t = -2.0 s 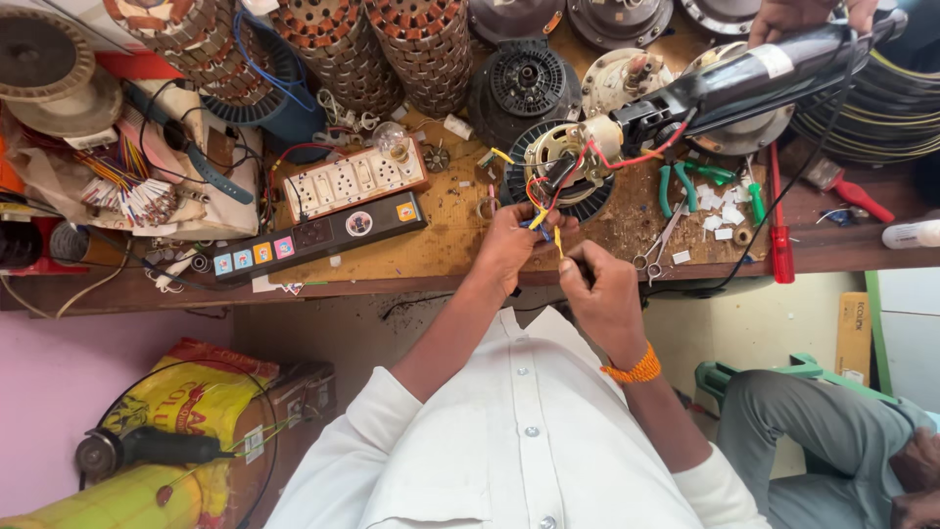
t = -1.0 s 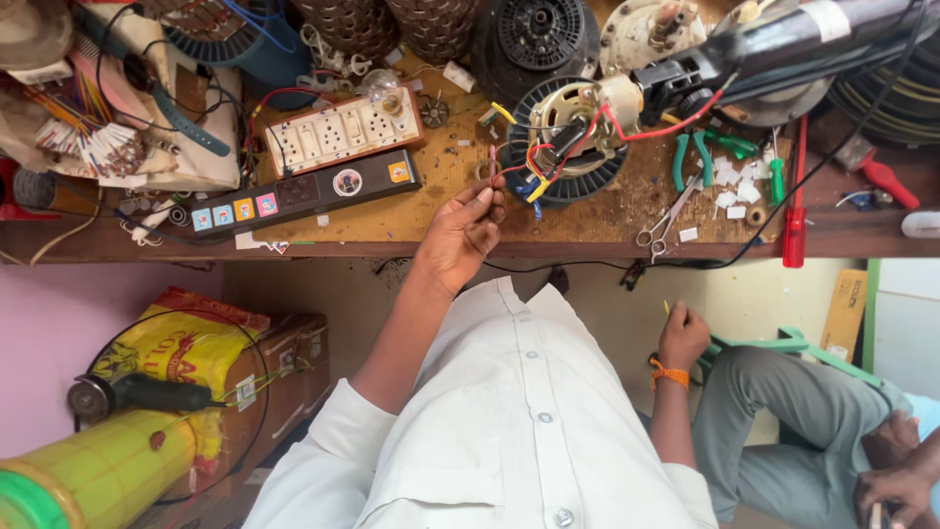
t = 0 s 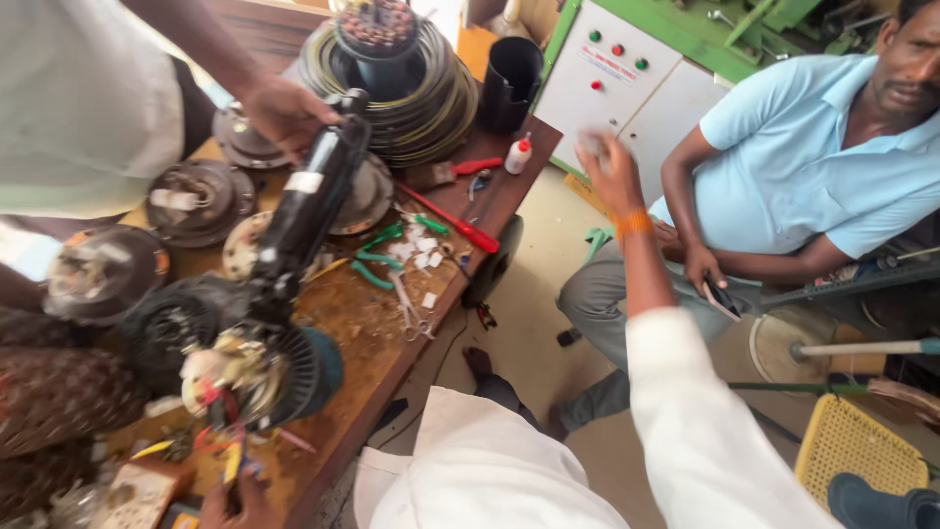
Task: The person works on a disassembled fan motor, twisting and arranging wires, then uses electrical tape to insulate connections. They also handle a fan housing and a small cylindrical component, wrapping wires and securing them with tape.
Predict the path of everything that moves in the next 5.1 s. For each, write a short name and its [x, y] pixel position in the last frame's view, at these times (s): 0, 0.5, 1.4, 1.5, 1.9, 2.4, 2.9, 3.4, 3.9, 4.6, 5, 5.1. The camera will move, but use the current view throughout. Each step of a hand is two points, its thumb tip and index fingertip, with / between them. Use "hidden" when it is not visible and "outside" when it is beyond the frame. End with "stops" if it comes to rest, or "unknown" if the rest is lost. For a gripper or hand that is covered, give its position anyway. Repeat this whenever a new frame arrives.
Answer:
black vented fan motor housing: [510, 85] [585, 71] [435, 461] [439, 484] [385, 471] outside outside outside [514, 483] [423, 441] [397, 397] [383, 391]
small black switch with red and grey wires: hidden hidden hidden hidden hidden [523, 441] [523, 441] [509, 418] [547, 423] [631, 434] [598, 399] [573, 395]
left hand: [257, 460]/[242, 460] [354, 447]/[340, 434] [463, 517]/[404, 450] outside/[405, 477] [307, 484]/[348, 435] outside/[303, 521] outside outside/[305, 526] outside/[490, 469] [433, 454]/[389, 401] [400, 423]/[379, 380] [393, 421]/[374, 378]
right hand: [578, 151]/[584, 138] [576, 128]/[588, 116] [518, 502]/[498, 480] [532, 506]/[510, 497] [569, 474]/[556, 480] outside [532, 448]/[528, 451] [525, 433]/[531, 421] [596, 440]/[592, 427] [619, 382]/[607, 382] [593, 373]/[576, 364] [574, 377]/[561, 367]

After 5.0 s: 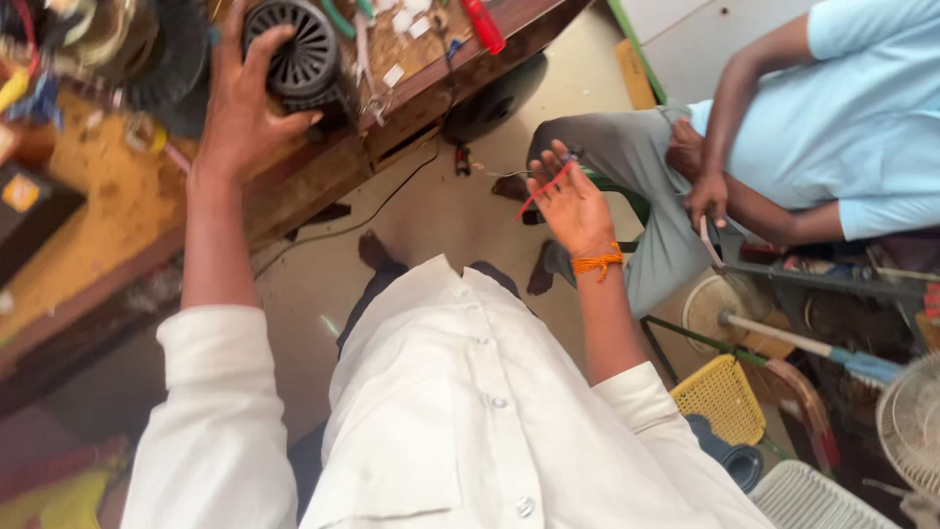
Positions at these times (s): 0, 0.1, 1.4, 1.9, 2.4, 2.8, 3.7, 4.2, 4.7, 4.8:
black vented fan motor housing: [298, 62] [283, 48] [348, 58] stops
small black switch with red and grey wires: [570, 157] [539, 122] [466, 1] outside outside outside outside outside [483, 2] [474, 16]
left hand: [313, 124]/[283, 38] [305, 120]/[278, 36] [437, 108]/[436, 105] [451, 95]/[457, 95] [466, 106]/[450, 99] [437, 93]/[425, 81] [479, 82]/[464, 49] [433, 86]/[424, 79] [425, 84]/[426, 85] [430, 86]/[419, 81]
right hand: [575, 160]/[558, 144] [550, 149]/[539, 132] [454, 86]/[452, 61] [464, 74]/[441, 56] [462, 71]/[435, 55] [471, 61]/[454, 47] [470, 46]/[458, 76] [450, 64]/[431, 88] [441, 96]/[424, 81] [441, 95]/[426, 84]

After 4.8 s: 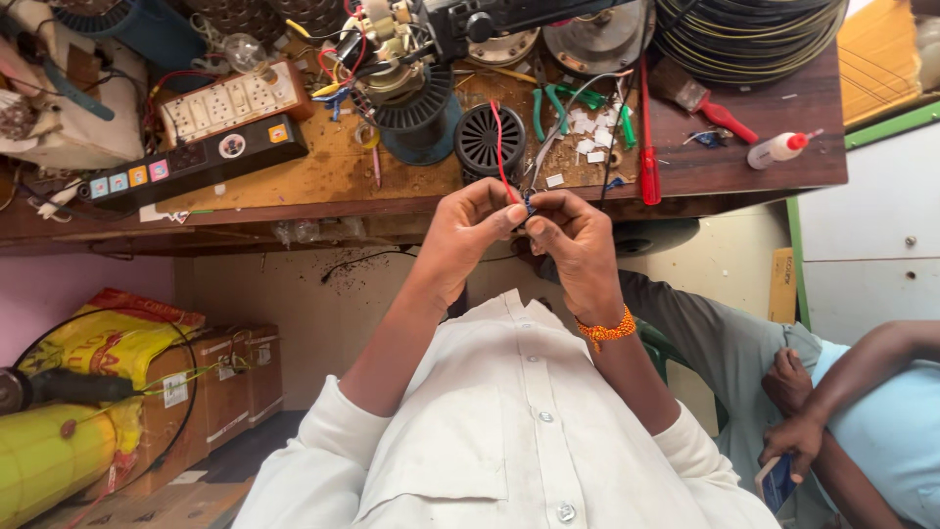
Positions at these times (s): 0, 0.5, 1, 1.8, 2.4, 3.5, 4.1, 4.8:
small black switch with red and grey wires: [526, 210] [525, 210] [469, 196] hidden hidden [283, 313] [224, 331] [271, 266]
yellow electrical tape roll: [366, 135] [366, 135] [366, 135] [366, 135] [366, 135] [366, 135] [292, 140] [149, 318]
left hand: [521, 209]/[520, 199] [532, 231]/[523, 191] [460, 201]/[467, 189] [83, 391]/[121, 367] [29, 378]/[83, 353] [283, 317]/[286, 311] [236, 326]/[241, 321] [304, 281]/[292, 270]
right hand: [530, 218]/[529, 201] [539, 208]/[533, 197] [568, 224]/[561, 216] [650, 264]/[637, 260] [577, 181]/[564, 173] [394, 211]/[388, 205] [359, 149]/[363, 136] [336, 293]/[343, 282]

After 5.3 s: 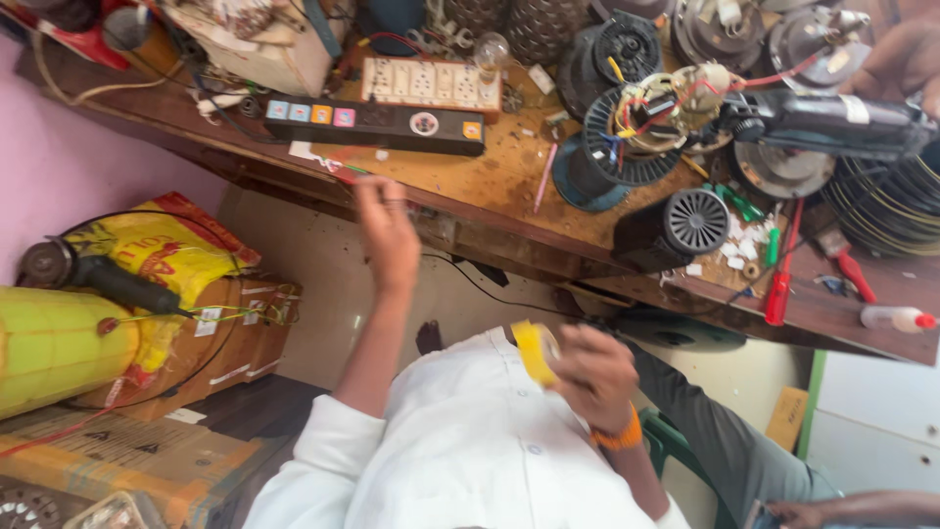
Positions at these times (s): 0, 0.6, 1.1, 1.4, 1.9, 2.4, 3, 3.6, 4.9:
small black switch with red and grey wires: [361, 179] [491, 274] [492, 263] [501, 269] [502, 272] [437, 240] [444, 240] hidden [481, 275]
yellow electrical tape roll: [535, 353] [564, 264] [560, 303] [535, 292] [527, 293] [535, 294] [552, 286] [538, 298] [526, 297]
left hand: [418, 189]/[424, 197] [495, 285]/[488, 275] [494, 268]/[486, 255] [505, 274]/[492, 263] [503, 278]/[494, 265] [441, 248]/[449, 235] [455, 250]/[442, 238] [526, 289]/[521, 282] [500, 272]/[501, 267]
right hand: [540, 363]/[556, 345] [584, 272]/[568, 275] [585, 320]/[562, 313] [551, 308]/[535, 309] [543, 302]/[528, 298] [547, 304]/[536, 303] [563, 297]/[551, 295] [538, 317]/[538, 306] [514, 317]/[517, 300]

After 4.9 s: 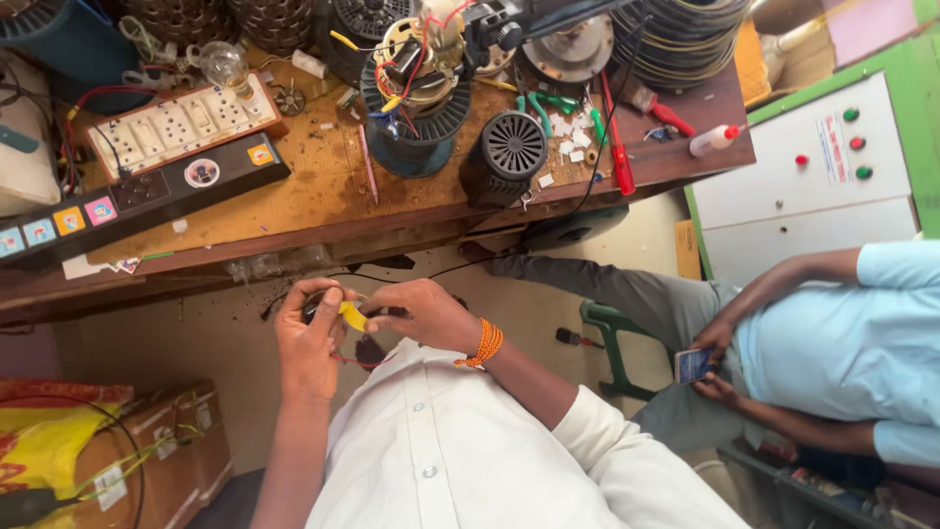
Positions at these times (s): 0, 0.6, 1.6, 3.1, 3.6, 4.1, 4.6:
small black switch with red and grey wires: [314, 306] [374, 310] [345, 299] [290, 265] [316, 237] [297, 201] [246, 155]
yellow electrical tape roll: [354, 316] [380, 303] [381, 320] [352, 266] [365, 241] [314, 223] [232, 179]
metal scissors: hidden hidden [517, 176] [517, 176] [532, 186] [401, 265] [344, 231]
left hand: [332, 290]/[331, 284] [371, 291]/[379, 276] [352, 274]/[352, 278] [307, 244]/[294, 246] [327, 218]/[317, 214] [316, 186]/[304, 175] [268, 153]/[263, 141]
right hand: [370, 327]/[365, 307] [390, 309]/[385, 302] [399, 339]/[392, 325] [501, 197]/[498, 177] [527, 209]/[538, 192] [435, 312]/[428, 268] [368, 270]/[379, 243]

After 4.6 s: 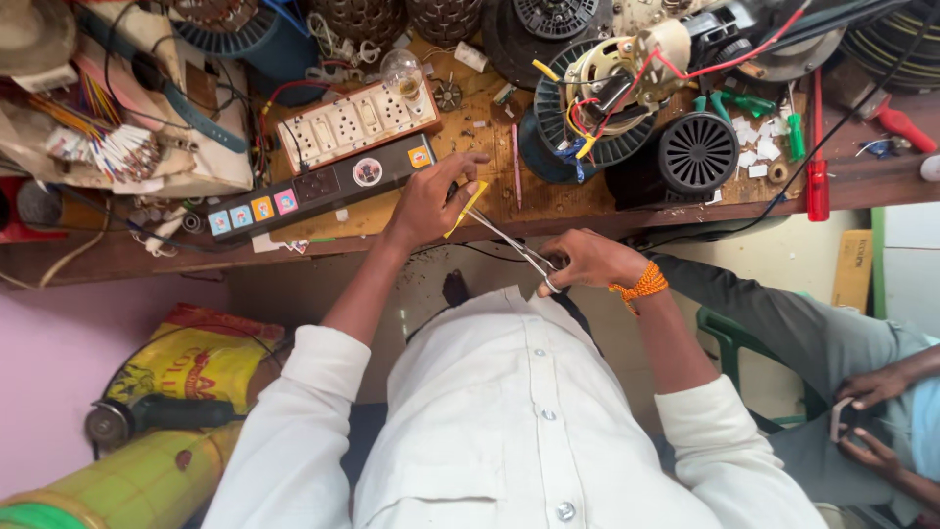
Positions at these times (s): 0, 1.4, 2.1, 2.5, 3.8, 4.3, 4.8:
small black switch with red and grey wires: [457, 185] [432, 172] [481, 124] [464, 139] [476, 250] [486, 277] [495, 299]
yellow electrical tape roll: [457, 219] [454, 216] [513, 148] [522, 119] [522, 119] [522, 119] hidden
metal scissors: [519, 248] [478, 174] [521, 191] stops
short flat strip of yellow tape: hidden [453, 169] [579, 248] [611, 256] [536, 211] [691, 372] [619, 310]
left hand: [476, 184]/[472, 172] [443, 167]/[444, 167] [496, 108]/[494, 123] [471, 140]/[468, 119] [467, 227]/[475, 227] [451, 390]/[445, 386] [517, 456]/[513, 454]
right hand: [545, 295]/[552, 264] [479, 189]/[479, 168] [577, 249]/[574, 250] [610, 259]/[605, 257] [538, 216]/[534, 214] [662, 347]/[659, 351] [608, 312]/[608, 309]

